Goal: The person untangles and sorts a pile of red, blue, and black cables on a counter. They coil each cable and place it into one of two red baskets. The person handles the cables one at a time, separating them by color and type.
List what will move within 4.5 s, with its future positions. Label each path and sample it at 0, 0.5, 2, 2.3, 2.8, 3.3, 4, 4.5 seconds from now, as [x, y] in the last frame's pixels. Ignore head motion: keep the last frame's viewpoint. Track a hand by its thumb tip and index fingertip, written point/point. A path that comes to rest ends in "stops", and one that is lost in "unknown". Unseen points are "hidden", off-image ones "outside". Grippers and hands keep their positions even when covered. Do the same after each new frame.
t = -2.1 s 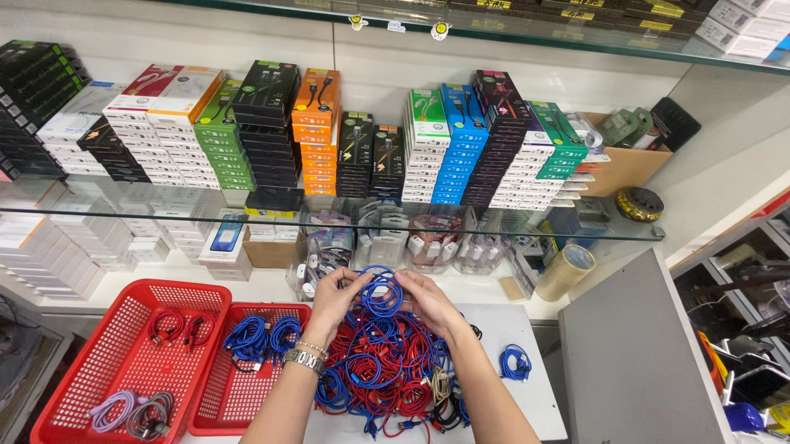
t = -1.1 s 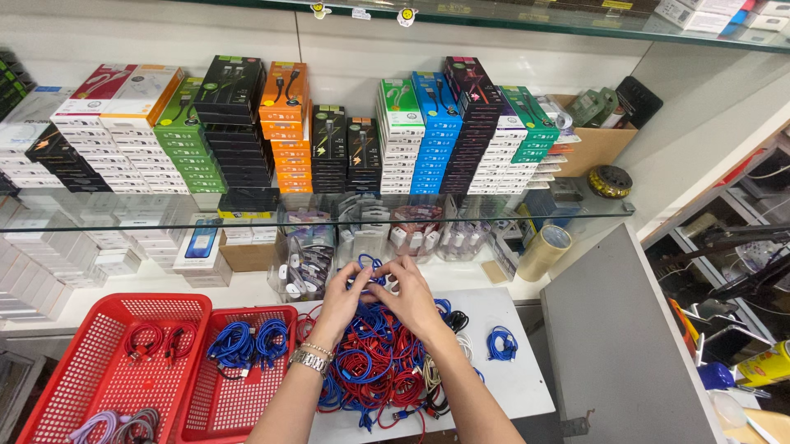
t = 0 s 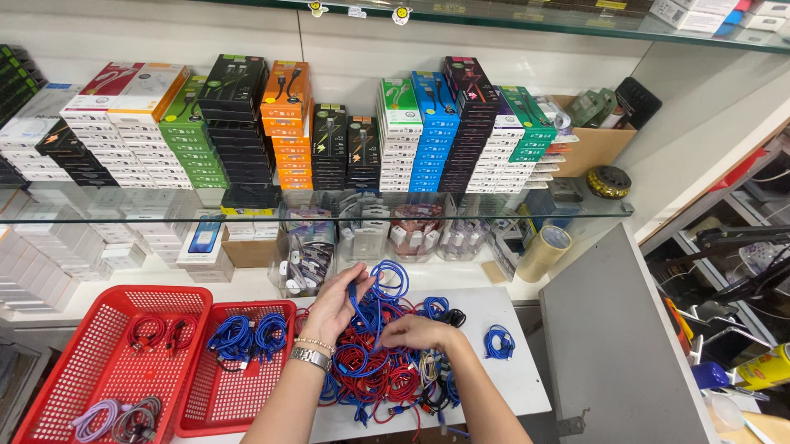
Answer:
blue braided charging cable: [383, 286] [379, 258] [374, 264] [374, 271] [378, 277] [381, 295] [378, 297] [373, 289]
left hand: [357, 265]/[362, 267] [296, 271]/[300, 263] [347, 263]/[344, 274] [315, 260]/[322, 273] [360, 279]/[366, 288] [382, 312]/[367, 322] [367, 280]/[362, 295] [347, 265]/[342, 283]
right hand: [387, 344]/[381, 349] [446, 253]/[431, 252] [423, 293]/[418, 301] [462, 302]/[459, 304] [466, 276]/[472, 256] [391, 288]/[394, 284] [440, 284]/[446, 301] [416, 308]/[411, 324]

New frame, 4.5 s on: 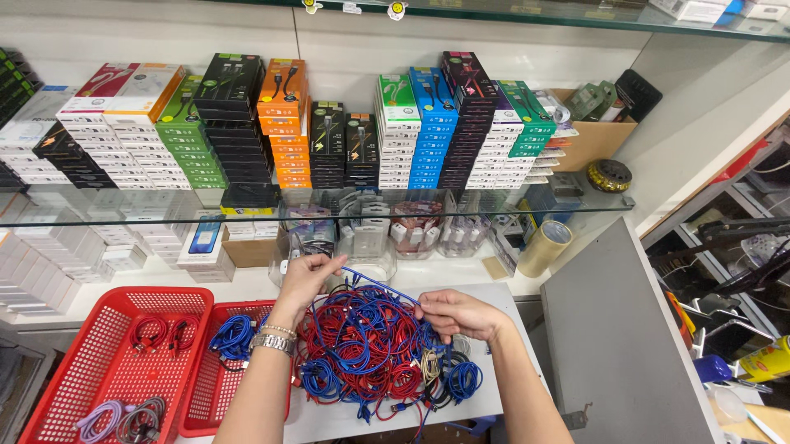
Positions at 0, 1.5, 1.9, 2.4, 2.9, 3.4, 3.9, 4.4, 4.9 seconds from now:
blue braided charging cable: [374, 282] [366, 266] [386, 263] [385, 291] [384, 287] [385, 294] [344, 259] [379, 296] [355, 255]
left hand: [348, 260]/[343, 278] [372, 259]/[376, 271] [369, 252]/[381, 264] [387, 294]/[368, 301] [381, 289]/[372, 293] [376, 281]/[376, 298] [323, 241]/[332, 233] [372, 283]/[383, 302] [377, 263]/[373, 266]
right hand: [418, 301]/[413, 317] [387, 315]/[380, 333] [420, 271]/[411, 277] [414, 293]/[405, 300] [411, 298]/[401, 310] [436, 285]/[418, 294] [397, 339]/[395, 349] [457, 267]/[448, 270] [393, 325]/[382, 336]

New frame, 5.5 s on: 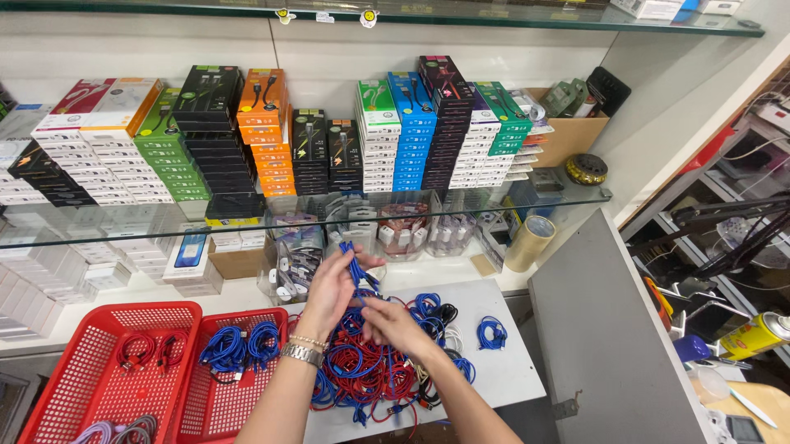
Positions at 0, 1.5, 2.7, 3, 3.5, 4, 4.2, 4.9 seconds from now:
blue braided charging cable: [355, 269] [394, 289] [352, 264] [359, 263] [351, 280] [344, 302] [314, 317] [266, 337]
left hand: [348, 254]/[361, 254] [383, 292]/[389, 293] [348, 268]/[344, 271] [357, 274]/[360, 276] [348, 287]/[341, 282] [339, 305]/[341, 300] [306, 318]/[310, 317] [253, 335]/[243, 329]
right hand: [362, 315]/[351, 313] [416, 280]/[408, 278] [405, 283]/[403, 272] [368, 295]/[371, 288] [365, 278]/[355, 279] [358, 294]/[353, 284] [328, 312]/[323, 303] [268, 323]/[264, 311]

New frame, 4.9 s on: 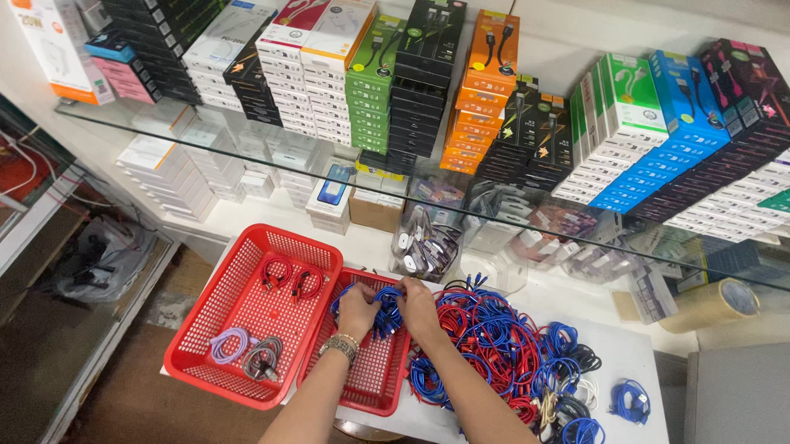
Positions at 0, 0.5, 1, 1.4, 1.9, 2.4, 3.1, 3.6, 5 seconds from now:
black charging cable: [581, 359] [581, 359] [581, 359] [582, 353] [614, 351] [572, 340] [509, 328] [504, 321] [613, 327]
small coiled blue cable: [559, 338] [559, 338] [559, 338] [559, 338] [599, 335] [617, 351] [663, 389] stops
left hand: [378, 302]/[370, 293] [390, 293]/[385, 283] [539, 323]/[536, 320] [590, 366]/[590, 361] [574, 360]/[565, 355] [566, 336]/[569, 323] [509, 333]/[508, 325] [496, 326]/[499, 313] [549, 323]/[544, 302]
right hand: [399, 299]/[399, 286] [404, 288]/[407, 282] [553, 317]/[551, 311] [589, 361]/[588, 348] [628, 358]/[629, 350] [626, 334]/[622, 322] [533, 328]/[521, 315] [524, 316]/[524, 312] [613, 305]/[602, 300]

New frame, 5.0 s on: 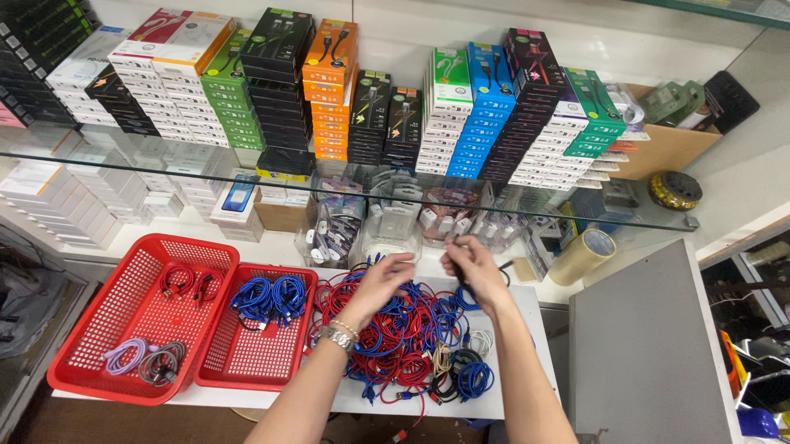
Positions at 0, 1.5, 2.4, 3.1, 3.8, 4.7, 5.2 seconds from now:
black charging cable: [460, 269] [389, 266] [359, 291] [359, 261] [415, 267] [393, 237] [412, 281]
left hand: [409, 274]/[409, 259] [383, 251]/[393, 255] [375, 262]/[378, 259] [314, 244]/[321, 236] [420, 269]/[418, 272] [344, 240]/[355, 245] [409, 275]/[406, 281]
right hand: [452, 248]/[448, 247] [366, 301]/[359, 304] [376, 277]/[371, 280] [433, 248]/[421, 239] [456, 247]/[440, 242] [524, 273]/[517, 281] [425, 283]/[417, 272]

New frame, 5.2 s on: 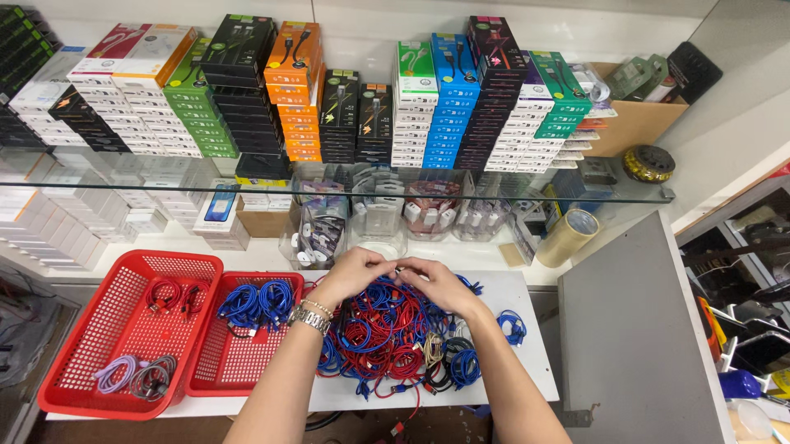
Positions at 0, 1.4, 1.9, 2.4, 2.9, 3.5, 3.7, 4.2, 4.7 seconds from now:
black charging cable: [395, 271] [349, 250] [349, 287] [340, 229] [362, 277] [317, 268] [337, 309] [323, 247] [369, 280]
left hand: [394, 266]/[392, 273] [326, 230]/[343, 230] [358, 268]/[365, 294] [339, 217]/[350, 210] [349, 258]/[365, 266] [342, 277]/[326, 280] [352, 288]/[348, 316] [346, 250]/[344, 260] [353, 256]/[360, 273]
right hand: [410, 273]/[402, 263] [385, 269]/[382, 269] [409, 236]/[403, 242] [357, 307]/[350, 318] [399, 253]/[394, 259] [418, 287]/[417, 293] [431, 256]/[426, 260] [356, 311]/[351, 322] [382, 265]/[367, 270]

